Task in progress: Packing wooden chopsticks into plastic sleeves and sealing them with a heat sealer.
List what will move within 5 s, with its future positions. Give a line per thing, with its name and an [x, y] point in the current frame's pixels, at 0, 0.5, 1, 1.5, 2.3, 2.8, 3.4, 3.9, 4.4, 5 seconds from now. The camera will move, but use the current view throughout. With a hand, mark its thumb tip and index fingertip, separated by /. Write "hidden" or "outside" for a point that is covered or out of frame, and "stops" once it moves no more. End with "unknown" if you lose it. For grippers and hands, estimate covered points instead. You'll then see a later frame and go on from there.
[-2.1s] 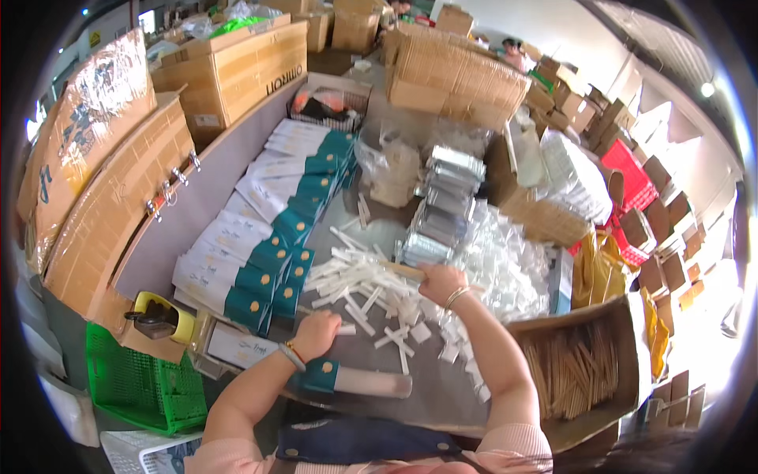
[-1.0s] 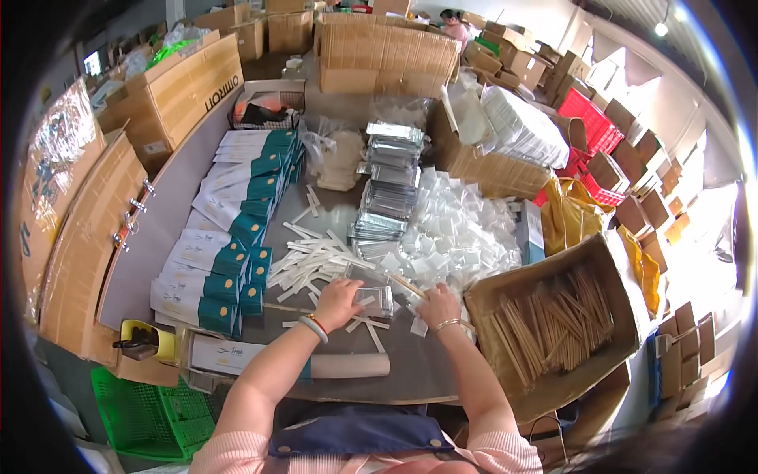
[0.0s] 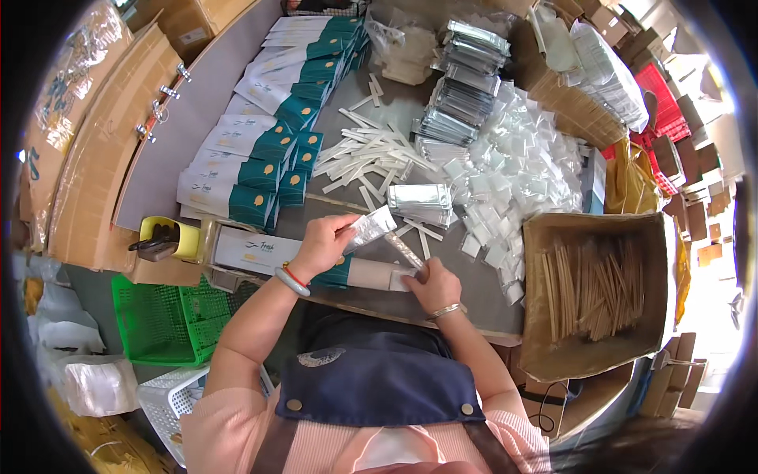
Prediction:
flat metal guide plate: [379, 275] [379, 275] [379, 275] [379, 275] [379, 275] [379, 275] [393, 276] [426, 256] stops
wrapped pair of chopsticks: [415, 261] [431, 278] [401, 282] [416, 282] [399, 273] hidden hidden hidden hidden hidden
white and teal sleeve: [275, 256] [275, 256] [275, 256] [275, 256] [282, 257] [294, 261] [264, 244] [219, 193] [219, 193] hidden
pile of white and teal sleeves: [270, 118] [270, 118] [270, 118] [270, 118] [270, 118] [270, 118] [270, 118] [270, 118] [270, 118] [278, 103]
silver foil packet: [368, 228] [387, 280] [387, 280] [387, 280] [387, 280] hidden hidden hidden hidden hidden
left hand: [354, 230]/[357, 216] [393, 271]/[395, 244] [352, 247]/[348, 246] [363, 275]/[358, 273] [352, 286]/[364, 256] [364, 290]/[378, 259] [368, 275]/[360, 274] [319, 185]/[318, 184] [312, 182]/[306, 166] [291, 187]/[283, 133]
right hand: [406, 276]/[423, 277] [429, 276]/[412, 287] [426, 302]/[420, 303] [451, 288]/[452, 284] [423, 277]/[428, 273] [386, 281]/[390, 262] [404, 296]/[411, 261] [432, 287]/[457, 262] stops

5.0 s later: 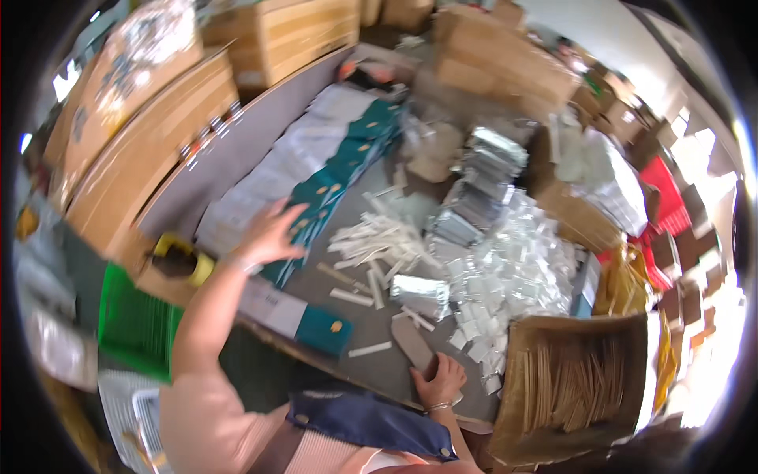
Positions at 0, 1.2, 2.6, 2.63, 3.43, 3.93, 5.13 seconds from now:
flat metal guide plate: [413, 345] [408, 345] [364, 350] [367, 350] [379, 357] stops
bundle of wrapped chopsticks: hidden hidden hidden hidden [524, 369] [539, 359] [489, 317]
pile of white and teal sleeves: [302, 172] [328, 134] [315, 160] stops
silver foil packet: hidden hidden hidden hidden hidden [417, 285] [403, 304]
paper-wrapped toothpick: hidden [345, 299] [345, 299] [345, 299] [352, 295] [398, 295] hidden
left hand: [300, 255]/[302, 204] [312, 198]/[317, 155] [328, 324]/[327, 296] [329, 316]/[330, 293] [336, 294]/[334, 292] [383, 292]/[383, 290] [390, 297]/[396, 289]
right hand: [414, 369]/[440, 352] [409, 376]/[434, 358] [366, 364]/[380, 329] [386, 361]/[403, 331] [513, 391]/[528, 387] [522, 382]/[531, 379] [477, 329]/[484, 334]

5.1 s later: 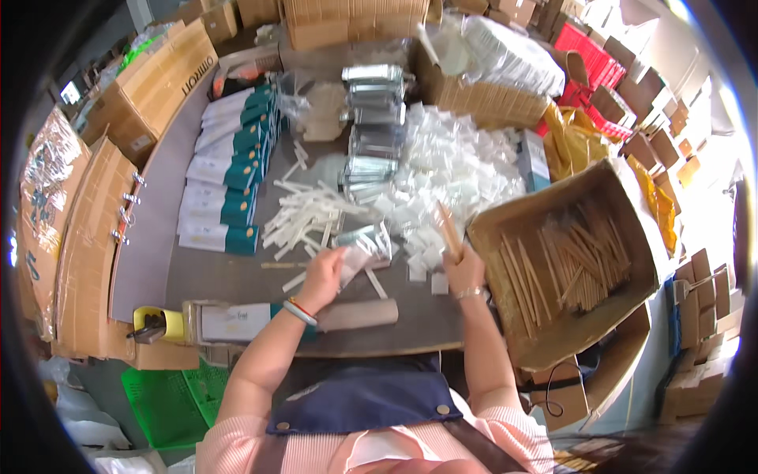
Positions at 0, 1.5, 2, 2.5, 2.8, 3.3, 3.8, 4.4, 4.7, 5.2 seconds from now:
bundle of wrapped chopsticks: [451, 237] [393, 285] [394, 304] [392, 302] [393, 300] [422, 270] [432, 280] [418, 295] [387, 299] [350, 295]
white and teal sleeve: [255, 321] [255, 321] [255, 321] [255, 321] [255, 321] [255, 321] [255, 321] [255, 321] [254, 324] [275, 325]
silver foil packet: [354, 261] [318, 284] [343, 322] [343, 322] [343, 322] [343, 322] [343, 322] [343, 322] [343, 322] hidden
small white sachet: [439, 283] [366, 314] hidden hidden hidden hidden hidden hidden hidden hidden
wrapped pair of chopsticks: hidden hidden [371, 309] [357, 311] [346, 299] [327, 281] [367, 318] [373, 324] [358, 324] hidden
left hand: [342, 259]/[344, 250] [306, 291]/[308, 279] [341, 310]/[339, 293] [314, 290]/[320, 284] [332, 289]/[341, 284] [331, 282]/[338, 278] [317, 329]/[312, 325] [333, 344]/[329, 325] [316, 344]/[319, 319] [340, 342]/[339, 309]
right hand: [444, 254]/[454, 256] [389, 310]/[401, 300] [391, 327]/[389, 324] [394, 337]/[394, 330] [388, 331]/[393, 328] [400, 300]/[399, 292] [423, 306]/[427, 306] [423, 322]/[432, 319] [395, 320]/[407, 318] [356, 322]/[363, 315]

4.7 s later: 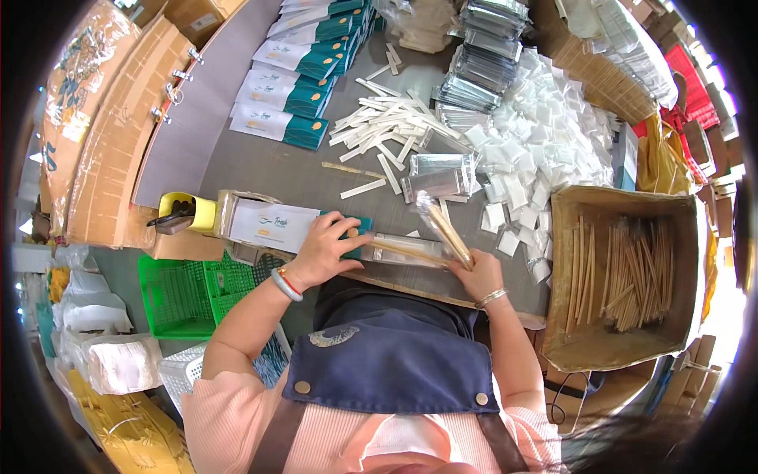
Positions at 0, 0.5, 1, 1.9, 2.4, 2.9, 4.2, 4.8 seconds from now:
flat metal guide plate: [409, 251] [409, 251] [405, 237] [385, 252] [413, 253] stops
bundle of wrapped chopsticks: [448, 235] [411, 219] [444, 236] [381, 240] [498, 200] [506, 209] [445, 248] [470, 241]
white and teal sleeve: [298, 229] [322, 234] [289, 192] [261, 151] stops
silver foil packet: hidden hidden hidden hidden [433, 187] [437, 186] [407, 251] [407, 251]
paper-wrapped toothpick: [362, 188] [362, 188] [362, 188] [362, 188] [371, 184] [429, 191] [396, 251] hidden
left hand: [359, 263]/[372, 237] [386, 268]/[397, 231] [349, 230]/[368, 219] [364, 246]/[349, 201] [363, 192]/[357, 189] [417, 200]/[419, 182] [394, 221]/[400, 216] [367, 259]/[375, 240]
right hand: [450, 261]/[461, 261] [409, 250]/[417, 245] [447, 273]/[466, 242] [397, 267]/[412, 236] [488, 225]/[508, 222] [503, 227]/[511, 223] [441, 277]/[433, 276] [473, 271]/[487, 268]

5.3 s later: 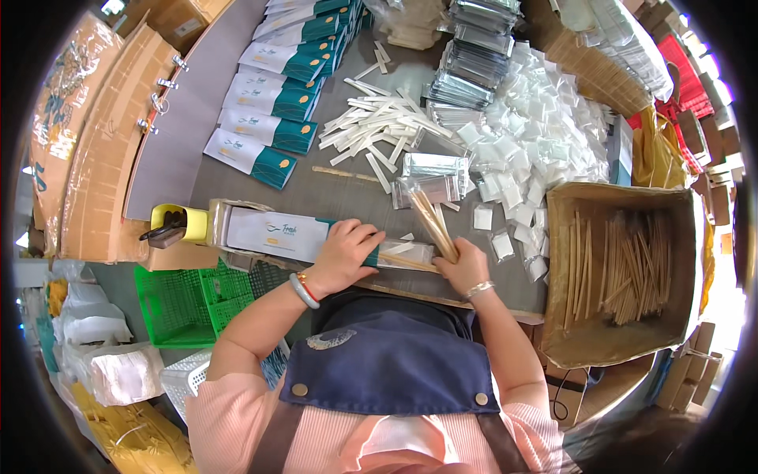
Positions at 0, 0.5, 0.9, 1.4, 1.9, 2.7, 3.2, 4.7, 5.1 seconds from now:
flat metal guide plate: [409, 256] [409, 256] [412, 260] [411, 247] [382, 254] [413, 254] stops
bundle of wrapped chopsticks: [435, 228] [410, 226] [416, 237] [442, 237] [388, 235] [500, 221] [471, 224] [454, 242] [482, 228]
white and teal sleeve: [302, 238] [316, 239] [304, 239] [251, 146] stops
small white sachet: hidden hidden hidden hidden hidden [497, 248] [452, 255] hidden hidden
heap of paper-wrapped toothpicks: [375, 123] [375, 123] [375, 123] [375, 123] [375, 123] [397, 145] [385, 151] stops
left hand: [372, 271]/[384, 234] [383, 268]/[393, 231] [374, 262]/[390, 251] [367, 245]/[341, 207] [364, 236]/[347, 193] [389, 153]/[384, 146] [412, 189]/[405, 182] [398, 229]/[398, 227] [368, 254]/[370, 239]
right hand: [433, 258]/[447, 253] [399, 255]/[406, 248] [430, 276]/[445, 243] [454, 278]/[470, 248] [405, 266]/[420, 238] [487, 250]/[511, 238] [461, 249]/[471, 245] [447, 279]/[449, 274] [479, 258]/[489, 257]

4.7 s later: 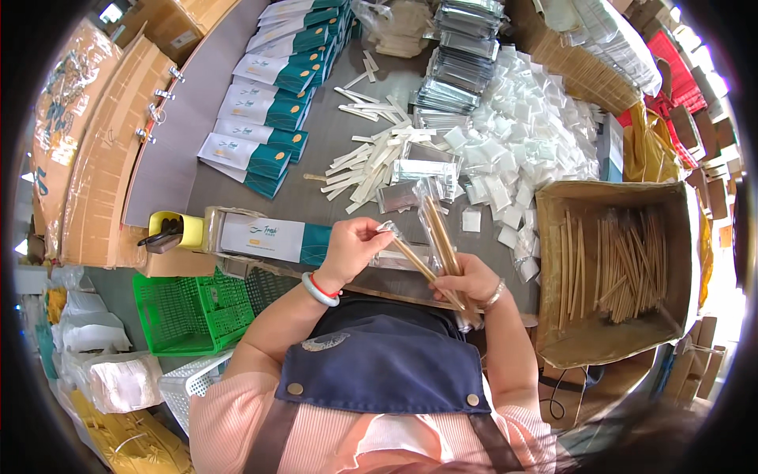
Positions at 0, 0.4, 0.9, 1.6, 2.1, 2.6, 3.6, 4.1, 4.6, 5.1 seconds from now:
flat metal guide plate: [405, 260] [405, 260] [405, 260] [405, 260] [401, 241] [386, 257] [395, 256] stops
bundle of wrapped chopsticks: [443, 245] [471, 231] [425, 228] [405, 225] [438, 236] [408, 248] [486, 207] [444, 226] [448, 240] [423, 248]
white and teal sleeve: [282, 241] [282, 241] [288, 242] [307, 246] [247, 167] [241, 161] stops
silver foil packet: hidden hidden hidden hidden hidden [413, 196] [413, 196] [412, 197] [402, 256] [390, 259]
small white sachet: hidden hidden hidden hidden [470, 220] [470, 220] [469, 229] [420, 249] hidden hidden
paper-wrapped toothpick: hidden hidden hidden hidden hidden hidden [399, 191] [406, 194] [402, 251] hidden
wrapped pair of chopsticks: [420, 265] [420, 257] [396, 258] hidden hidden hidden hidden hidden hidden hidden
left hand: [387, 233]/[386, 231] [358, 260]/[360, 244] [360, 277]/[370, 241] [376, 274]/[389, 241] [321, 211]/[318, 186] [359, 253]/[331, 212] [384, 200]/[382, 195] [394, 198]/[395, 191] [386, 254]/[388, 244] [376, 235]/[376, 231]
right hand: [437, 282]/[439, 277] [469, 261]/[479, 259] [429, 260]/[439, 255] [399, 266]/[406, 246] [447, 273]/[462, 243] [417, 281]/[427, 249] [472, 232]/[485, 230] [439, 255]/[440, 247] [443, 263]/[433, 255] [422, 279]/[413, 276]

